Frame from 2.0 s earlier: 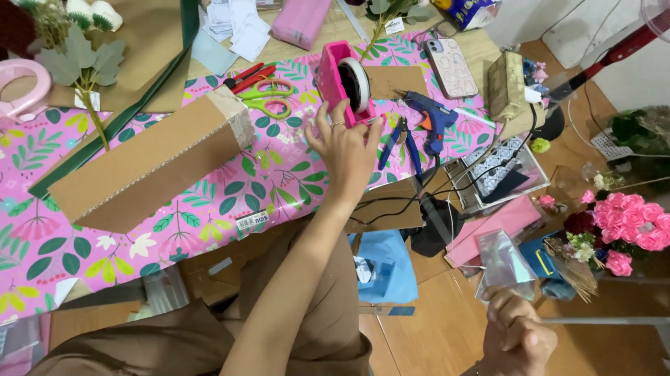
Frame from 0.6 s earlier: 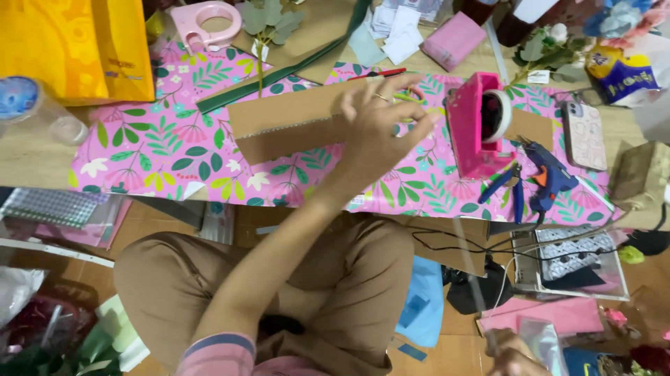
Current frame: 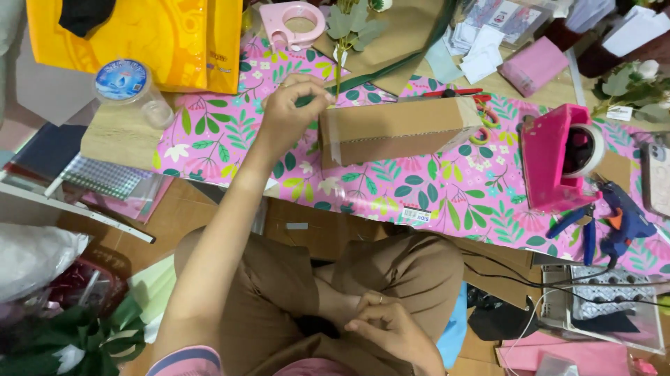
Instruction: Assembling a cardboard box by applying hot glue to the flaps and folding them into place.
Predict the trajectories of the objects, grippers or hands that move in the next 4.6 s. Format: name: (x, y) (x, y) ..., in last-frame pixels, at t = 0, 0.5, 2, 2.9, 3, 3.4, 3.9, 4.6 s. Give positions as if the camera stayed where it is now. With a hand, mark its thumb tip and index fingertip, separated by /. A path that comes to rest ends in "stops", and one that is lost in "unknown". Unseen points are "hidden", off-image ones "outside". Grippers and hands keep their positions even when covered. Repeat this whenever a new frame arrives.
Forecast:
long brown cardboard box: (400, 129) (400, 129) (400, 129) (398, 132) (398, 131) (390, 131) (390, 144) (388, 144)
strip of clear tape: (341, 209) (347, 206) (346, 204) (349, 209) (349, 209) (358, 212) (357, 213) (363, 214)
left hand: (330, 100)/(328, 102) (331, 101)/(331, 104) (330, 109)/(324, 121) (332, 158)/(335, 121) (333, 158)/(335, 119) (328, 155)/(324, 115) (327, 150)/(323, 125) (320, 148)/(332, 139)
right hand: (353, 326)/(351, 331) (360, 321)/(357, 325) (359, 312)/(356, 318) (363, 310)/(359, 317) (363, 310)/(359, 317) (372, 304)/(368, 309) (375, 296)/(373, 305) (395, 290)/(389, 300)

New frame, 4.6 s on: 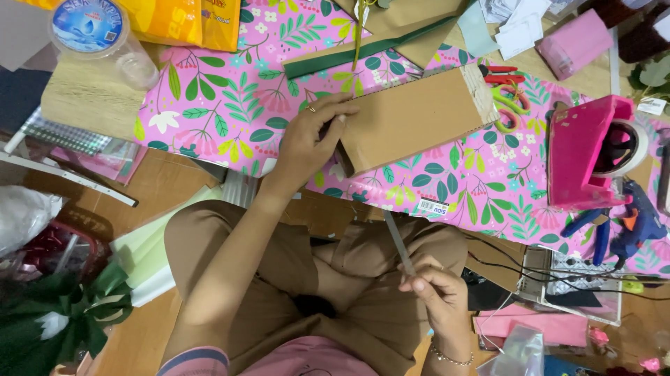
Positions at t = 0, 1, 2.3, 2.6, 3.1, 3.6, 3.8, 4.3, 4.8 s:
long brown cardboard box: (416, 119) (409, 115) (413, 120) (416, 123) (422, 124) (420, 121) (419, 114) (428, 106) (428, 93)
strip of clear tape: (381, 196) (372, 192) (362, 185) (367, 189) (381, 205) (386, 197) (387, 192) (385, 170) (384, 162)
left hand: (340, 121)/(355, 110) (358, 175)/(350, 103) (359, 180)/(356, 107) (363, 186)/(355, 110) (372, 184)/(344, 117) (369, 173)/(334, 117) (368, 163)/(336, 114) (367, 140)/(346, 97) (352, 123)/(355, 86)
right hand: (413, 282)/(404, 291) (401, 272)/(394, 282) (373, 232)/(364, 243) (376, 238)/(367, 250) (395, 254)/(388, 265) (416, 250)/(407, 260) (422, 240)/(409, 254) (424, 228)/(409, 240) (419, 217)/(406, 226)

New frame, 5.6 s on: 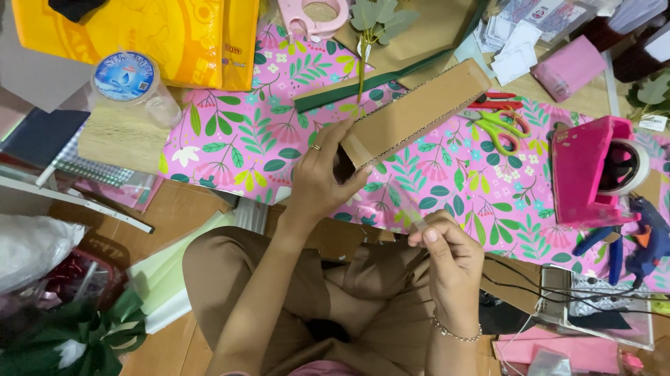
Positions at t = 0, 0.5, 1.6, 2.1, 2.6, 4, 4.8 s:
long brown cardboard box: (415, 113) (413, 130) (413, 131) (412, 128) (413, 127) (473, 173) (449, 370)
strip of clear tape: (389, 186) (388, 197) (371, 203) (362, 195) (358, 202) hidden hidden
left hand: (367, 166)/(347, 119) (368, 185)/(369, 153) (376, 182)/(367, 149) (370, 171)/(363, 144) (354, 178)/(340, 149) (364, 259)/(377, 251) outside
right hand: (427, 232)/(415, 242) (427, 246)/(420, 261) (389, 232)/(380, 245) (377, 219)/(367, 228) (380, 217)/(371, 226) (393, 269)/(419, 223) outside

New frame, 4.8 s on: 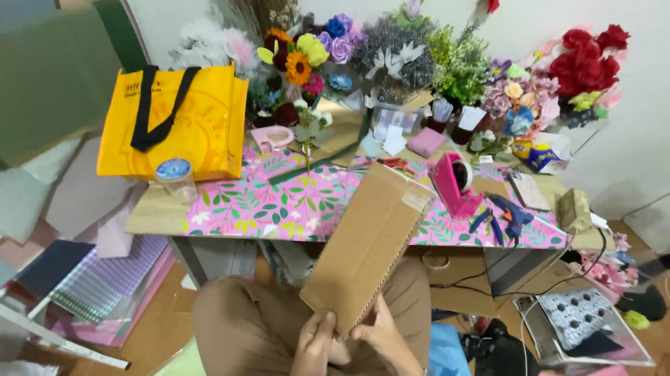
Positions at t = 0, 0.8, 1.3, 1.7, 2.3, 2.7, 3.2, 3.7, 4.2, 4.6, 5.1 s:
long brown cardboard box: (368, 247) (421, 226) (375, 242) (316, 262) (350, 310) (361, 324) (351, 336) (321, 323) (312, 324) (331, 329) (337, 327)
left hand: (329, 318)/(343, 316) (304, 291)/(310, 316) (304, 295)/(298, 303) (320, 306)/(274, 268) (348, 350)/(329, 289) (366, 360)/(347, 306) (362, 369)/(339, 320) (356, 360)/(335, 316) (358, 355)/(351, 322) (363, 357)/(344, 316) (363, 353)/(337, 309)
right hand: (351, 337)/(353, 283) (368, 309)/(408, 256) (346, 312)/(392, 254) (327, 313)/(359, 263) (349, 347)/(372, 261) (360, 360)/(373, 300) (361, 364)/(376, 297) (371, 335)/(367, 329) (373, 344)/(374, 340) (375, 339)/(376, 328) (374, 335)/(376, 335)

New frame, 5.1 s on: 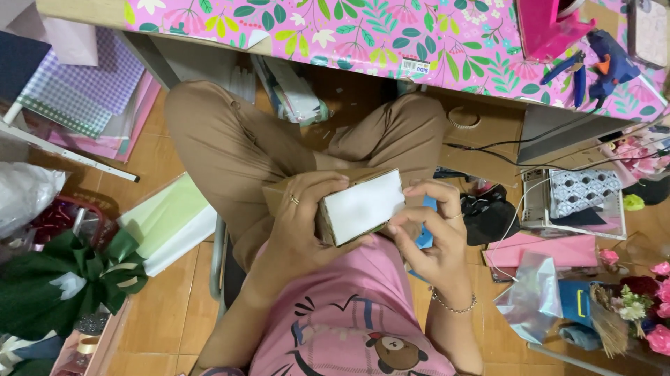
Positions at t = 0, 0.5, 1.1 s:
long brown cardboard box: (343, 206) (346, 203) (341, 193)
left hand: (373, 240)/(347, 184) (375, 237)/(348, 179) (371, 222)/(346, 172)
right hand: (389, 221)/(392, 222) (388, 225)/(392, 225) (428, 242)/(430, 240)

